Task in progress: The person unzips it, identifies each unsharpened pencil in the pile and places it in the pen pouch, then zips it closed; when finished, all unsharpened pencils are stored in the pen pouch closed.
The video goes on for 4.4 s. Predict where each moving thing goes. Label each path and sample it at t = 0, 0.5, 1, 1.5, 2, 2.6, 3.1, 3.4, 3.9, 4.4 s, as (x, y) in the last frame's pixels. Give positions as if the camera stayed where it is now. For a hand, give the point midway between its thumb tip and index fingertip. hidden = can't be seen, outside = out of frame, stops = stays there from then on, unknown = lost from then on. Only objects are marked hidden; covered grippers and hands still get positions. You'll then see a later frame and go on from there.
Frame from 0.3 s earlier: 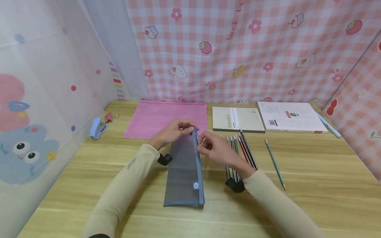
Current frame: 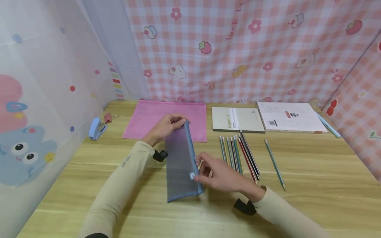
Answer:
blue mesh pen pouch: (182, 162) (184, 154) (191, 153) (187, 150) (186, 154) (187, 153) (185, 151) (184, 151) (187, 151) (192, 151)
yellow unsharpened pencil: (227, 157) (227, 157) (227, 157) (227, 157) (227, 157) (228, 163) (227, 164) (225, 154) (213, 124) (203, 133)
teal sharpened pencil: (224, 156) (224, 156) (224, 156) (224, 156) (224, 156) (219, 160) (214, 161) stops
left hand: (187, 120) (184, 115) (195, 128) (190, 144) (195, 151) (193, 152) (189, 145) (188, 143) (192, 143) (189, 140)
right hand: (194, 170) (202, 177) (198, 176) (196, 169) (220, 153) (220, 155) (221, 157) (218, 150) (207, 122) (196, 134)

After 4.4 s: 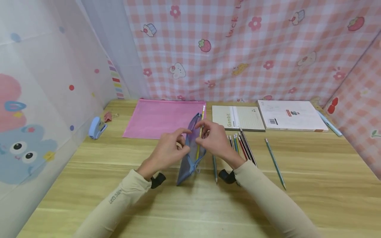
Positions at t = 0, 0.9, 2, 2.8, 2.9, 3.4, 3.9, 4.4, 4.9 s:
dark blue striped unsharpened pencil: (235, 162) (235, 162) (235, 162) (233, 161) (233, 160) (228, 148) (225, 140) (209, 134) (199, 141)
teal sharpened pencil: hidden hidden (229, 161) (226, 161) (219, 161) stops
right hand: (196, 133) (196, 134) (228, 154) (225, 153) (225, 152) (222, 146) (217, 135) (203, 129) (192, 145)

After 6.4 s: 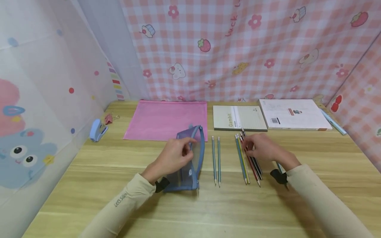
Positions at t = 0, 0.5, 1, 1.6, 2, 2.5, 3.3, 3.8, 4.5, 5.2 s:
blue mesh pen pouch: (187, 161) (188, 160) (188, 159) (187, 158) (189, 158) (195, 157) stops
yellow unsharpened pencil: (243, 160) (243, 160) (244, 159) (234, 150) (216, 139) (203, 136) hidden hidden hidden hidden
dark blue striped unsharpened pencil: (256, 161) (256, 161) (256, 161) (256, 161) (256, 161) (256, 161) (256, 161) (256, 161) (253, 151) (254, 151)
teal sharpened pencil: (241, 160) (240, 160) (232, 159) (223, 160) stops
right hand: (241, 150) (237, 154) (237, 154) (226, 147) (212, 138) (199, 135) (197, 143) (236, 142) (251, 154) (246, 146)

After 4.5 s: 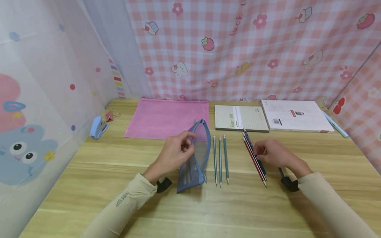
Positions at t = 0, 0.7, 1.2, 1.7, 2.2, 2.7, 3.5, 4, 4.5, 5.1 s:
dark blue striped unsharpened pencil: (255, 152) (257, 152) (250, 151) (224, 138) (203, 146) hidden hidden hidden hidden hidden
black unsharpened pencil: (255, 159) (255, 159) (255, 159) (255, 159) (255, 159) (255, 159) (259, 157) (252, 156) (232, 149) (211, 146)
red sharpened pencil: (254, 162) (254, 162) (254, 162) (254, 162) (254, 162) (254, 162) (248, 166) (243, 175) stops
right hand: (253, 155) (248, 146) (239, 142) (218, 130) (199, 145) (219, 139) (247, 151) (241, 149) (224, 142) (204, 143)

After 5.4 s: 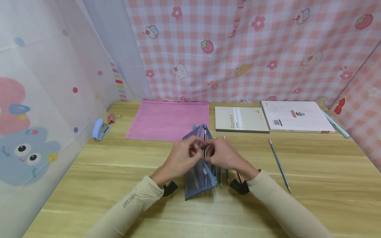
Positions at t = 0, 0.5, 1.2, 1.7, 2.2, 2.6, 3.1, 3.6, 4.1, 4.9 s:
blue mesh pen pouch: (199, 163) (197, 159) (196, 154) (196, 153) (200, 151) (205, 148) (206, 147) (203, 140) (203, 146) (186, 161)
left hand: (201, 146) (196, 142) (191, 141) (191, 140) (200, 143) (201, 172) (199, 173) (198, 162) (192, 169) (161, 174)
right hand: (202, 153) (207, 147) (204, 171) (202, 167) (205, 164) (205, 163) (207, 162) (203, 157) (213, 144) (223, 151)

